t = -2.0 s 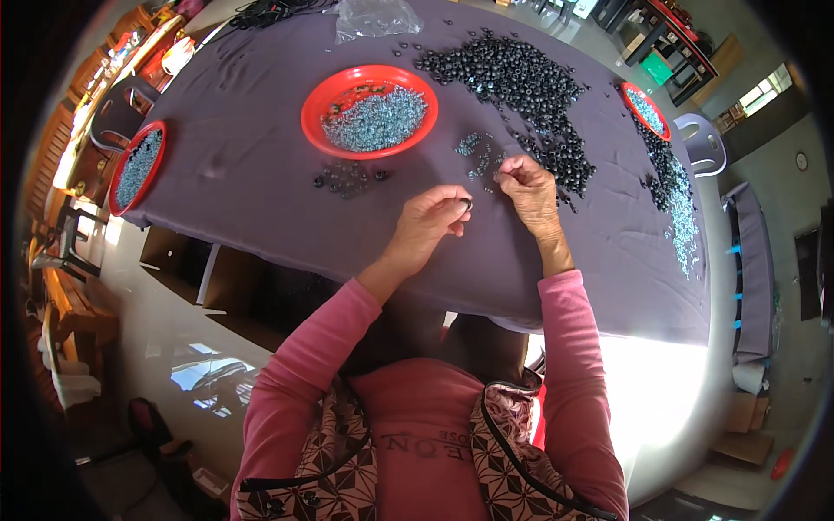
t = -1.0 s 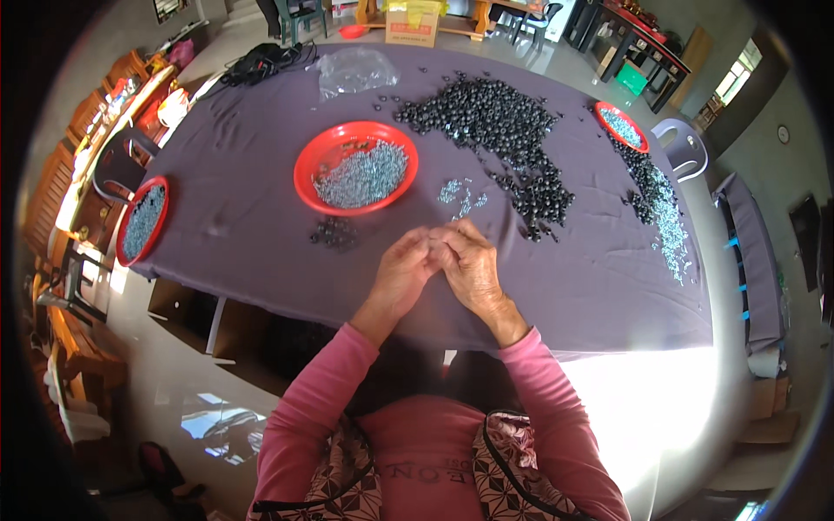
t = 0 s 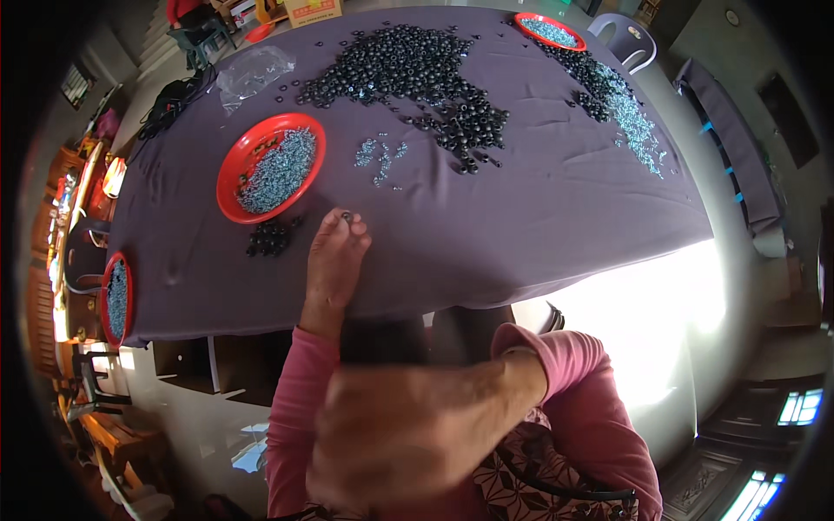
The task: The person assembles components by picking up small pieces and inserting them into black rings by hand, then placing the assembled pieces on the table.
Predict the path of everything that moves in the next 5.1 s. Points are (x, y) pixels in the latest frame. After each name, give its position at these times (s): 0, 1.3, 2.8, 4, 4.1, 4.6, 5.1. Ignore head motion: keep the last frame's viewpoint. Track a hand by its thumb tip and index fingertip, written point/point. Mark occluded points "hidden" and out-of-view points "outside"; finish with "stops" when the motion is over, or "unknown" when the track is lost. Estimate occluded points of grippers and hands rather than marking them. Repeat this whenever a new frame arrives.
black plastic ring: (347, 218) (366, 210) (370, 215) (371, 209) (374, 211) (383, 211) hidden
left hand: (342, 221)/(345, 213) (361, 213)/(369, 205) (370, 217)/(372, 209) (368, 215)/(375, 201) (370, 217)/(377, 203) (381, 216)/(385, 205) (293, 227)/(286, 218)
right hand: (354, 477)/(332, 474) (469, 174)/(468, 167) (373, 212)/(373, 207) (383, 177)/(383, 227) (376, 186)/(384, 227) (382, 199)/(391, 220) (426, 227)/(451, 238)

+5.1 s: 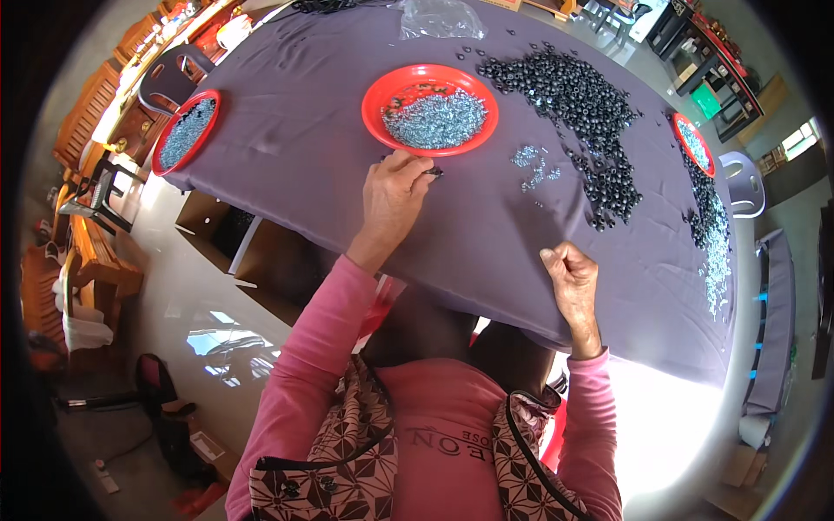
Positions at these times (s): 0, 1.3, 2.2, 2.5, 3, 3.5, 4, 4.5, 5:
left hand: (430, 176)/(430, 164) (514, 245)/(522, 236) stops
right hand: (543, 250)/(556, 270) (597, 230)/(604, 225) (584, 192)/(589, 190) (591, 203)/(595, 200) (601, 218)/(606, 207) (591, 187)/(592, 179) (608, 210)/(606, 202) (633, 217)/(632, 214) (616, 239)/(618, 232)

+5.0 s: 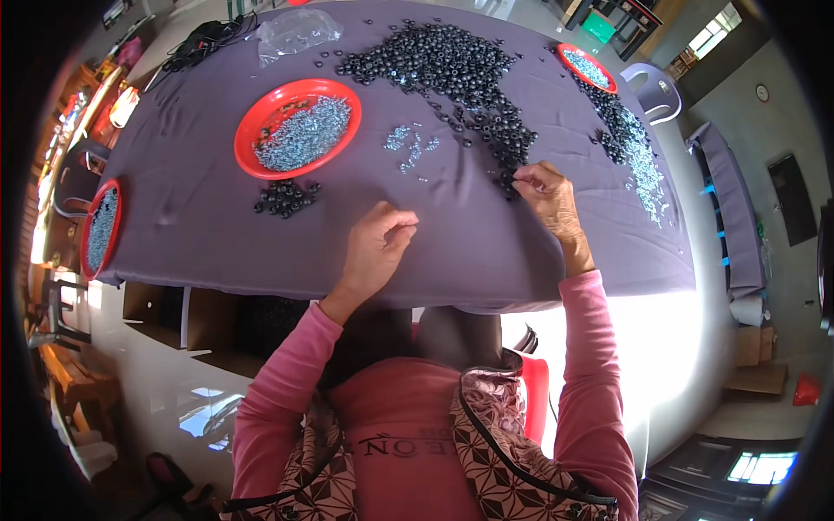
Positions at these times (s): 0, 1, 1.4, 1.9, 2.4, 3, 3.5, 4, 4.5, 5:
black plastic ring: hidden hidden hidden (417, 200) (401, 211) (384, 197) (388, 197) (395, 194) (389, 194) (388, 195)
left hand: (409, 228)/(412, 220) (409, 228)/(414, 218) (409, 228)/(414, 218) (403, 197)/(412, 191) (392, 204)/(401, 196) (377, 199)/(385, 192) (379, 198)/(388, 191) (386, 196)/(395, 188) (386, 199)/(394, 192) (383, 199)/(388, 189)
right hand: (519, 184)/(519, 177) (525, 177)/(522, 171) (504, 184)/(508, 181) (426, 200)/(424, 187) (403, 215)/(398, 196) (503, 213)/(504, 211) (497, 171)/(490, 168) (471, 167)/(472, 166) (396, 188)/(395, 182) (399, 193)/(396, 185)

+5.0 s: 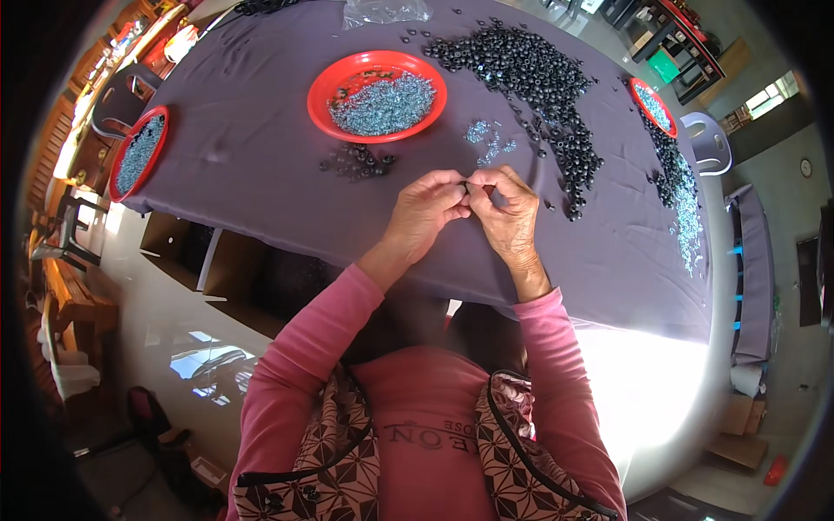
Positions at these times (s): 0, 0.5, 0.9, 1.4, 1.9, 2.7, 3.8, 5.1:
black plastic cap: hidden hidden hidden (539, 197) (486, 188) (498, 186) (481, 193) (473, 183)
right hand: (475, 187)/(475, 179) (523, 185)/(520, 178) (570, 206)/(568, 197) (539, 202)/(535, 195) (490, 192)/(489, 179) (495, 192)/(495, 181) (484, 203)/(482, 191) (482, 182)/(480, 174)

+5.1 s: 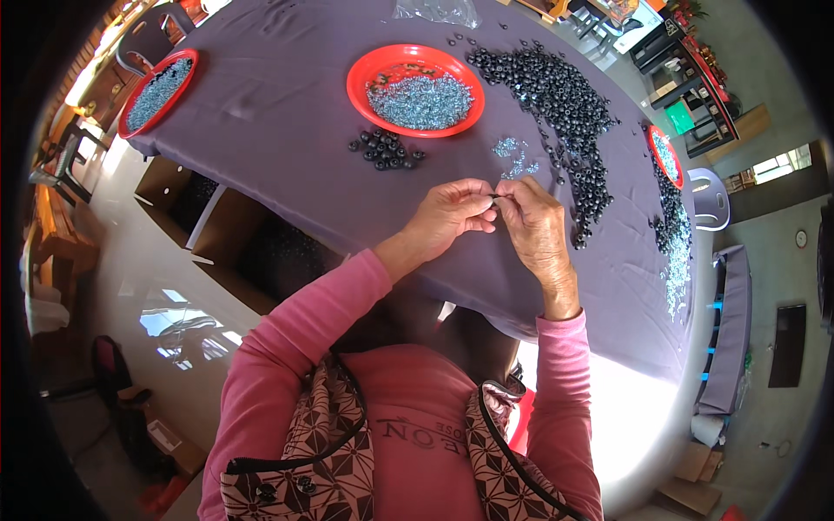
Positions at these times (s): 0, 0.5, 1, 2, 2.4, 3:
left hand: (487, 197)/(494, 194) (487, 199)/(496, 193) (485, 199)/(493, 191) (483, 202)/(489, 193) (409, 145)/(417, 135) (457, 188)/(462, 174)
right hand: (506, 196)/(505, 188) (503, 201)/(503, 188) (537, 182)/(498, 214) (503, 187)/(491, 212) (527, 241)/(533, 261) (564, 251)/(556, 275)

